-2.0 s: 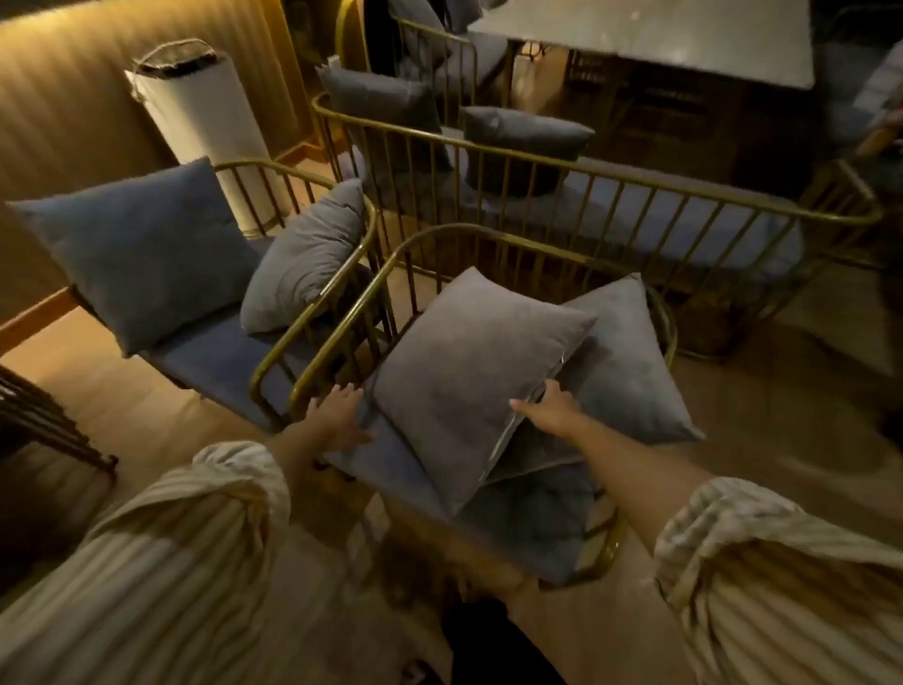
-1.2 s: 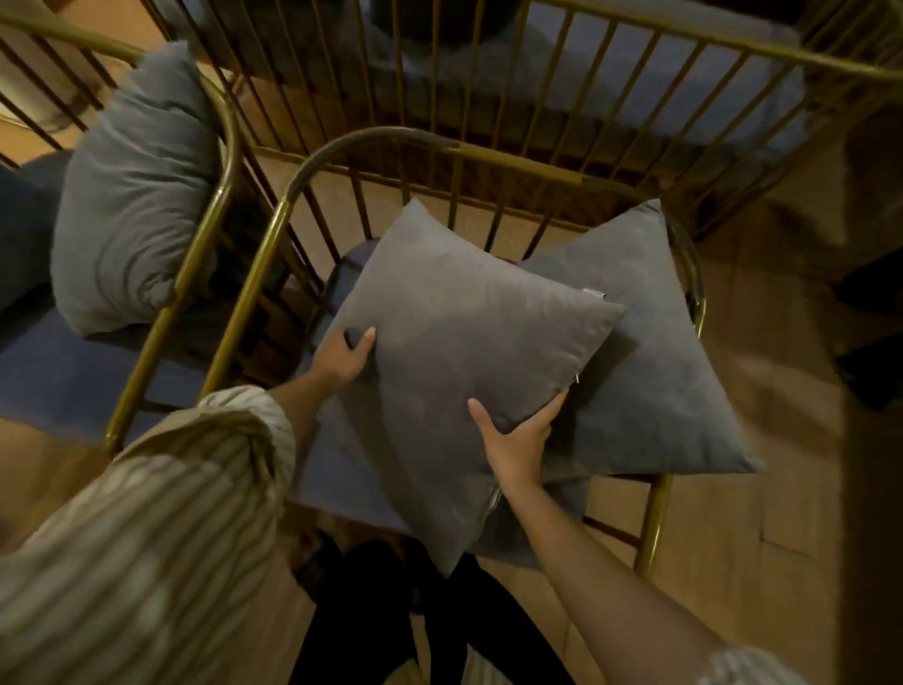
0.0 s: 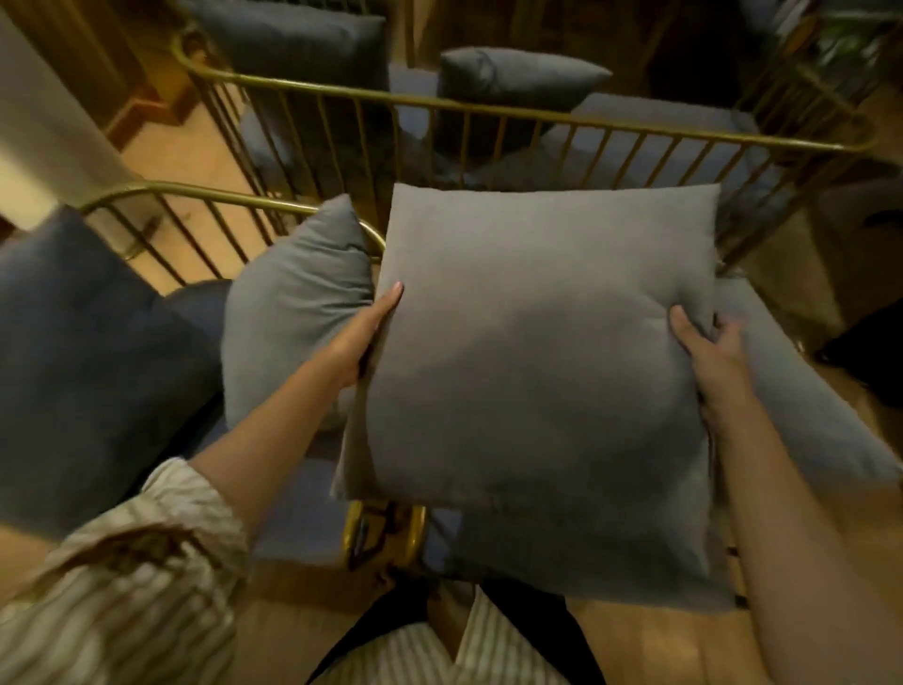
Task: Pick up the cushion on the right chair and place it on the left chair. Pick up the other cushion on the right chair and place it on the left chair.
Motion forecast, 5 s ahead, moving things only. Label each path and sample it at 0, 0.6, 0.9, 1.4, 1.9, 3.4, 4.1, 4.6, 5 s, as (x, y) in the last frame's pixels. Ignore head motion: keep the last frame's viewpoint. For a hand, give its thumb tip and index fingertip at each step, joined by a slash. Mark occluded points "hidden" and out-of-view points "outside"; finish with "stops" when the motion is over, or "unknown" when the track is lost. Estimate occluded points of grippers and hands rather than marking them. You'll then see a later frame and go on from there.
light gray square cushion: (536, 360) (255, 330) (274, 346) (247, 361) (247, 361) (247, 361) (247, 361) (247, 361) (272, 361)
gray square cushion: (797, 395) (797, 395) (797, 395) (797, 395) (797, 395) (570, 480) (571, 478) (567, 484) (567, 484)
left hand: (405, 291)/(423, 311) (45, 284)/(21, 308) (192, 336)/(127, 326) (374, 323)/(338, 289) (572, 392)/(544, 365) (521, 447)/(488, 461) (533, 439)/(492, 406) (207, 422)/(152, 412) (124, 397)/(110, 436)
right hand: (667, 302)/(694, 305) (273, 267)/(320, 249) (268, 336)/(298, 280) (499, 380)/(517, 364) (791, 487)/(819, 487) (679, 497)/(681, 489) (601, 450)/(610, 420) (379, 344)/(389, 318) (251, 246)/(275, 212)

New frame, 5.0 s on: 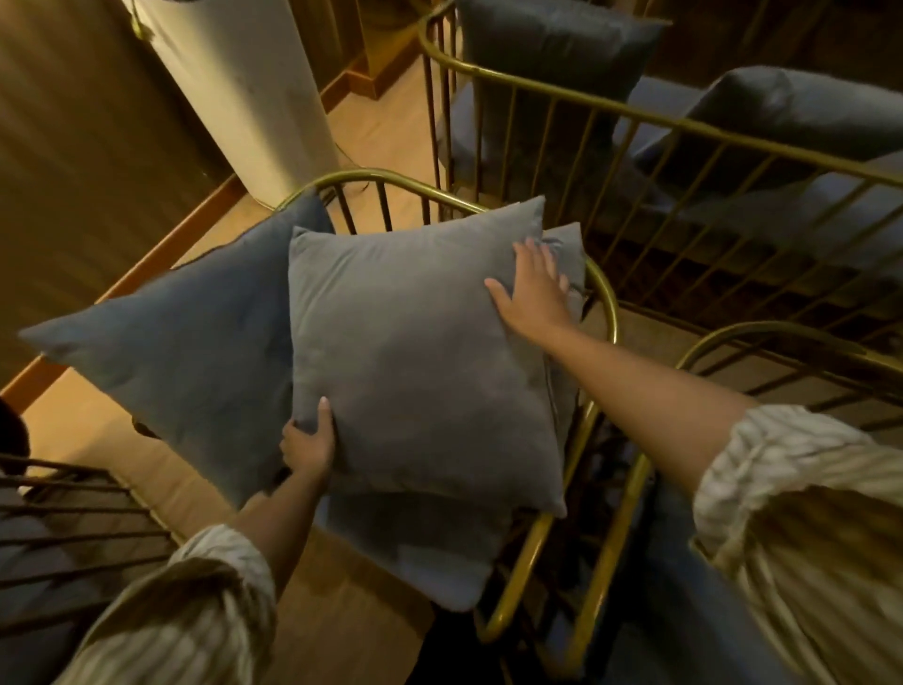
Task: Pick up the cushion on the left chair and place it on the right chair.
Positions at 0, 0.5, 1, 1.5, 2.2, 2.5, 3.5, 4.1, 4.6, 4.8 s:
light gray square cushion: (420, 360) (444, 371) (461, 371) (711, 322) outside (823, 409) (847, 421) stops
light gray square cushion: (567, 268) (567, 268) (567, 268) (567, 268) (567, 268) (567, 268) (567, 268) (567, 268) (485, 350) (485, 352)
left hand: (323, 396)/(296, 422) (324, 452)/(354, 483) (310, 365)/(330, 402) (697, 230)/(639, 264) outside outside/(810, 338) (687, 431)/(646, 420) (457, 446)/(441, 437) (395, 399)/(389, 414) (404, 377)/(394, 406)
right hand: (490, 276)/(519, 239) (393, 261)/(440, 225) (570, 262)/(592, 302) outside outside outside outside (638, 422)/(635, 425) (529, 356)/(569, 357) (518, 367)/(576, 362)

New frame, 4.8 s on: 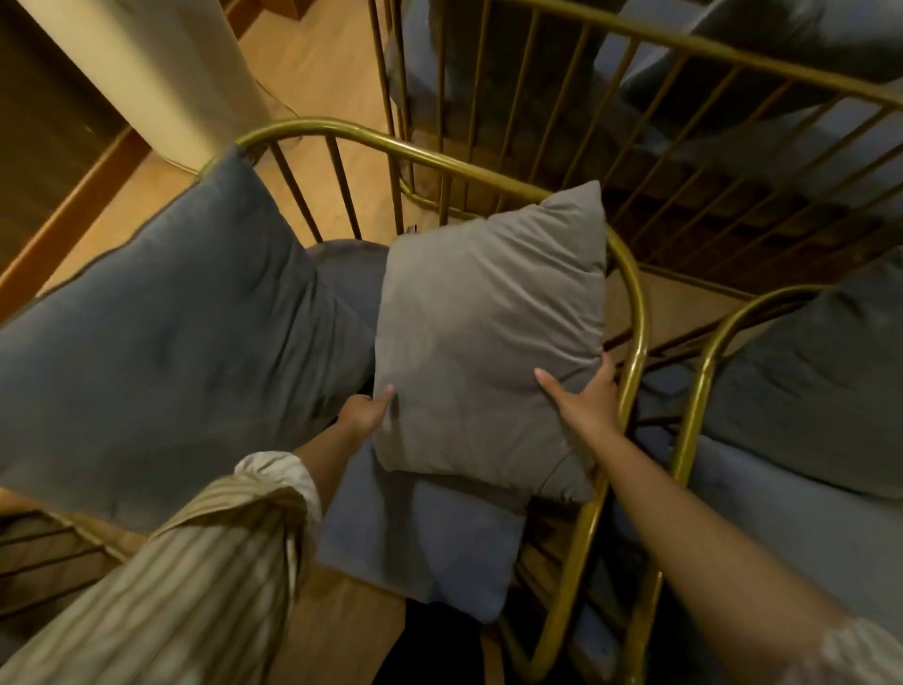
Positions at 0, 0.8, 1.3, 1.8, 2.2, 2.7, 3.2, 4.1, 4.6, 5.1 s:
light gray square cushion: (487, 346) (484, 392) (596, 445) (825, 573) (787, 569) (795, 553) stops
dark blue-gray square cushion: (169, 353) (169, 353) (169, 353) (169, 353) (169, 353) (169, 353) (169, 353) (242, 363) (274, 360) (400, 426)
left hand: (393, 386)/(384, 420) (368, 355)/(359, 388) (503, 450)/(488, 442) (893, 683)/(790, 585) outside/(775, 591) (634, 618)/(592, 528) (201, 447)/(146, 384) (119, 337)/(87, 277) (111, 307)/(101, 289) (261, 420)/(250, 397)
right hand: (536, 369)/(597, 352) (555, 371)/(597, 364) (867, 611)/(839, 541) outside outside outside (474, 511)/(533, 461) (305, 416)/(304, 448) (332, 399)/(326, 408) (430, 463)/(460, 456)

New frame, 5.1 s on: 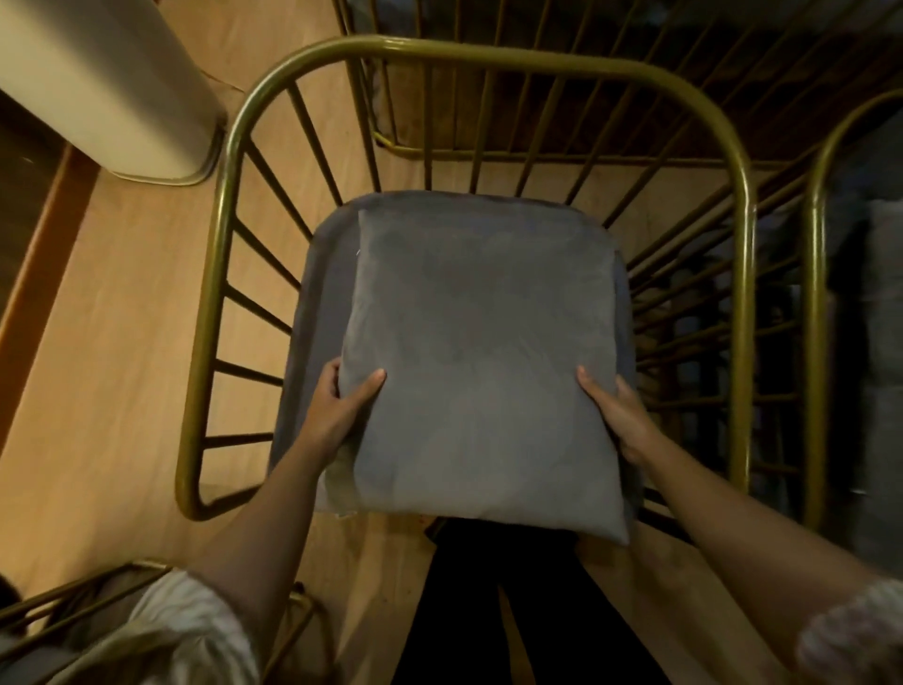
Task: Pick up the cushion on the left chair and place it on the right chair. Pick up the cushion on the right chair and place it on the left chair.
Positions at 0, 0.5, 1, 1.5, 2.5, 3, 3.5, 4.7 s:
light gray square cushion: (883, 367) (883, 367) (883, 367) (883, 367) (862, 396) (852, 378) (640, 181) (485, 150)
dark blue-gray square cushion: (483, 367) (468, 380) (468, 376) (453, 424) stops
left hand: (386, 376)/(360, 361) (375, 398)/(347, 391) (423, 390)/(391, 366) (814, 389)/(767, 344) outside outside (720, 4)/(554, 87) unknown
right hand: (578, 367)/(580, 364) (554, 392)/(568, 368) (579, 420)/(590, 413) outside outside outside outside (656, 65)/(723, 46)

